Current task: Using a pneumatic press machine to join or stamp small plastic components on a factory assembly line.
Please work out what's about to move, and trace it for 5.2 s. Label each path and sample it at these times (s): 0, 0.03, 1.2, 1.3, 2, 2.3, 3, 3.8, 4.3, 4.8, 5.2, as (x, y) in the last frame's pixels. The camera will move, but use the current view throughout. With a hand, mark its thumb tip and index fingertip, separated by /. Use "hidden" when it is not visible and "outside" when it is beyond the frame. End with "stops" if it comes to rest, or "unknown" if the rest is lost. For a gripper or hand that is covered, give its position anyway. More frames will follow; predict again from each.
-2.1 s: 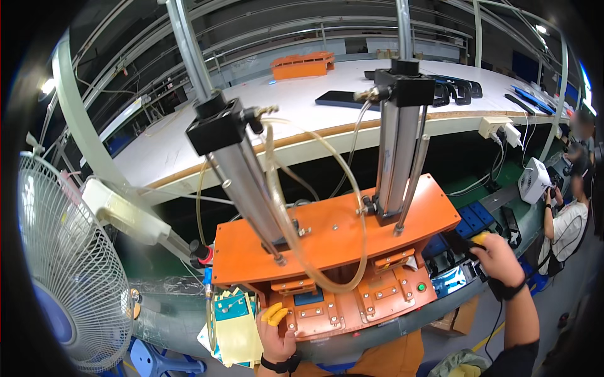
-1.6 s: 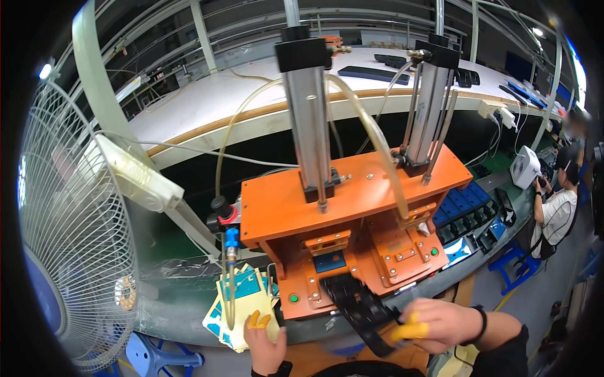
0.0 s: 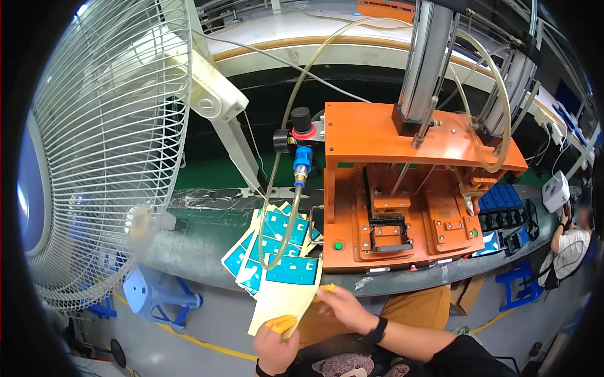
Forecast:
black plastic housing: (387, 226) (387, 226) (387, 226) (387, 226) (394, 224) (476, 265) (468, 281) (288, 328) (203, 192) (225, 213) (225, 213)
black plastic housing: hidden hidden hidden hidden hidden hidden hidden hidden hidden (213, 161) (203, 178)
yellow sticker backing sheet: (285, 297) (284, 298) (451, 363) (444, 369) hidden hidden hidden hidden hidden hidden hidden
teal adhesive film: (292, 270) (291, 271) hidden hidden (388, 300) (383, 233) (381, 211) (382, 205) stops
left hand: (295, 326)/(293, 322) (300, 328)/(298, 323) (374, 318)/(370, 313) (370, 312)/(372, 305) (362, 288)/(361, 274) (362, 201)/(359, 189) (373, 177)/(371, 162) (259, 336)/(294, 306) (218, 214)/(201, 195) (221, 183)/(210, 176) (197, 189)/(194, 186)
right hand: (318, 297)/(313, 293) (316, 295)/(311, 292) outside outside (403, 249)/(405, 238) (513, 271)/(508, 266) (516, 289)/(506, 288) (340, 353)/(333, 346) (327, 338)/(324, 322) (378, 325)/(383, 309) (377, 322)/(381, 308)

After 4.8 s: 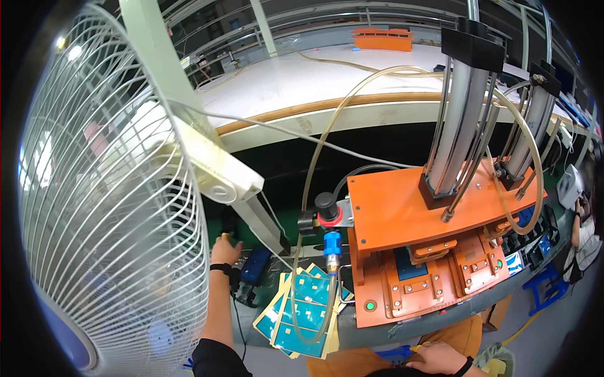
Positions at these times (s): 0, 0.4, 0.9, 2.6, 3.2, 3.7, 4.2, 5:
black plastic housing: (229, 222) (221, 242) (211, 271) (421, 284) stops
yellow sticker backing sheet: (305, 315) (305, 315) (305, 315) (305, 315) (305, 315) (305, 315) (310, 319) (375, 342)
teal adhesive film: (299, 340) (299, 340) (299, 340) (299, 340) (299, 340) (299, 340) (307, 338) (366, 315)
teal adhesive film: (305, 314) (305, 314) (305, 314) (305, 314) (305, 314) (305, 314) (308, 316) (315, 323)
teal adhesive film: (311, 289) (311, 289) (311, 289) (311, 289) (311, 289) (311, 289) (311, 292) (336, 302)
left hand: (240, 244)/(228, 237) (216, 249)/(212, 246) (196, 280)/(191, 270) (413, 312)/(412, 277) (377, 346)/(367, 310) (325, 354)/(311, 337) (308, 349)/(303, 342) outside
right hand: (412, 366)/(415, 350) (411, 362)/(414, 347) (399, 364)/(398, 351) (422, 369)/(430, 359) (410, 370)/(416, 359) (357, 369)/(349, 348) (335, 357)/(330, 327) (420, 314)/(421, 300)

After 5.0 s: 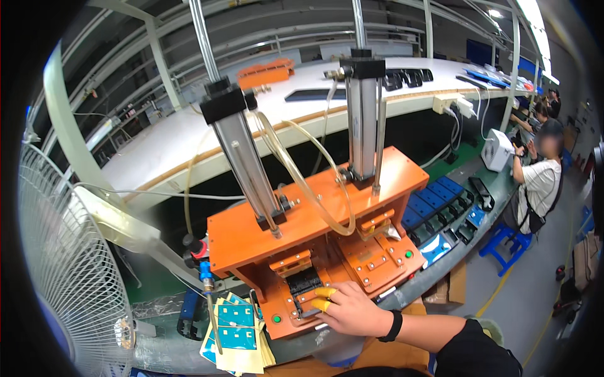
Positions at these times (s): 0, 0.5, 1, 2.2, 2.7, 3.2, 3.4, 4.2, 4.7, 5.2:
black plastic housing: (307, 290) (407, 293) (452, 261) (443, 77) (443, 74) (444, 75) stops
black plastic housing: hidden hidden hidden hidden hidden hidden hidden hidden (205, 312) outside
yellow sticker backing sheet: (238, 339) (238, 339) hidden hidden (234, 321) (241, 337) stops
teal adhesive film: (277, 325) (308, 303) (297, 272) hidden (303, 278) stops
teal adhesive film: (238, 337) hidden hidden hidden (236, 322) (240, 338) stops
left hand: outside (285, 284)/(283, 275) (274, 252)/(273, 239) (280, 329)/(271, 317) (253, 343)/(250, 336) (216, 339)/(215, 333) (225, 313)/(221, 304) (223, 271)/(222, 267) (199, 342)/(199, 337) outside
right hand: (322, 316)/(315, 305) (453, 280)/(444, 276) (492, 271)/(487, 266) (455, 82)/(453, 84) (455, 80)/(458, 83) (475, 184)/(470, 188) (453, 246)/(451, 250) (419, 308)/(418, 306) (353, 337)/(350, 332) (345, 347)/(342, 344)

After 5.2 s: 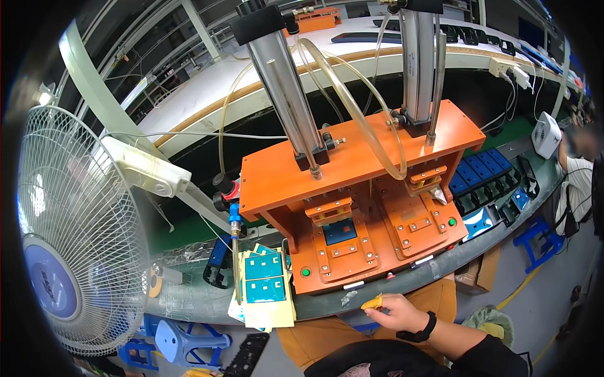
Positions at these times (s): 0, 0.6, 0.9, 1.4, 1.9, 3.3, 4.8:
black plastic housing: (245, 356) (335, 251) (343, 241) (345, 247) (345, 246) (345, 246) (402, 303)
teal adhesive film: (265, 289) (265, 289) (265, 289) (265, 289) (265, 289) hidden (337, 230)
left hand: outside (323, 300)/(328, 293) (341, 268)/(340, 250) (349, 281)/(340, 238) (314, 307)/(297, 281) (186, 297)/(182, 291) (323, 209)/(321, 189)
right hand: (369, 314)/(367, 310) (391, 323)/(395, 320) (393, 326)/(400, 322) (382, 328)/(389, 321) (360, 330)/(360, 320) (310, 328)/(297, 313) (445, 311)/(439, 301)

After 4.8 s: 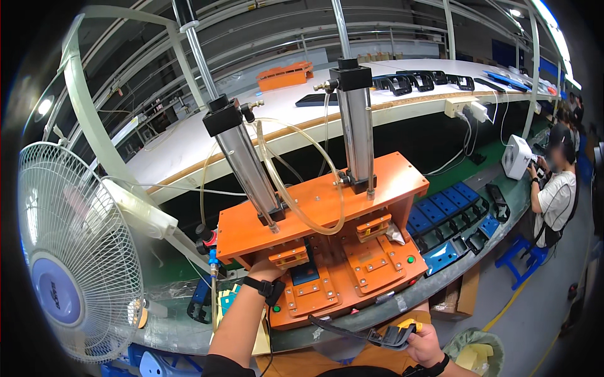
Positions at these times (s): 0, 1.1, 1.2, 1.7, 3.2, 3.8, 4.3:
black plastic housing: (363, 333) (219, 374) (196, 364) (182, 291) hidden (188, 298) (188, 298)
black plastic housing: hidden hidden hidden hidden hidden (299, 315) (305, 284)
left hand: (291, 255)/(288, 237) outside/(238, 367) (201, 370)/(208, 355) (191, 302)/(178, 294) (182, 371)/(178, 358) (312, 365)/(319, 354) (310, 306)/(309, 279)
right hand: (407, 337)/(400, 330) outside outside/(249, 371) (293, 374)/(287, 363) (314, 374)/(307, 363) (351, 368)/(349, 355) (357, 371)/(367, 363)

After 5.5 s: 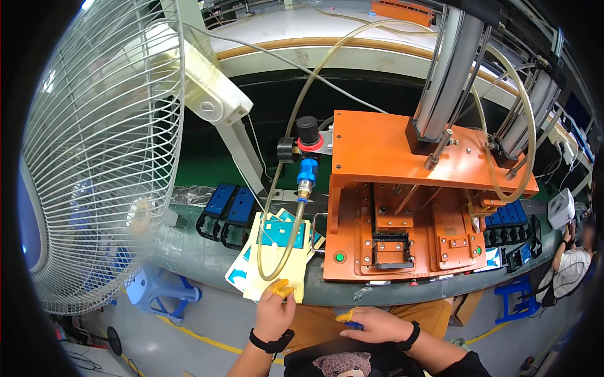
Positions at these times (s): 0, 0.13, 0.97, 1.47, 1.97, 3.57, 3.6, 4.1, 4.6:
black plastic housing: (392, 242) (392, 242) (392, 242) (392, 242) (394, 238) (476, 301) (477, 301) (434, 319) (234, 319)
yellow sticker backing sheet: (278, 258) (280, 266) (370, 322) (438, 375) hidden hidden hidden hidden hidden
teal adhesive film: (281, 234) (285, 242) (336, 309) (379, 320) hidden (379, 220) (380, 219) (389, 217) (389, 217)
left hand: (293, 296)/(291, 288) (287, 301)/(285, 295) (315, 311)/(314, 303) (356, 311)/(356, 304) (361, 306)/(363, 294) (376, 186)/(378, 169) (376, 186)/(379, 169) (368, 227)/(368, 208) (224, 330)/(246, 310)
right hand: (343, 334)/(340, 318) (326, 320)/(323, 312) (383, 328)/(385, 324) outside (398, 276)/(405, 259) (514, 320)/(501, 314) (514, 321)/(501, 313) (485, 336)/(467, 324) (279, 350)/(267, 343)

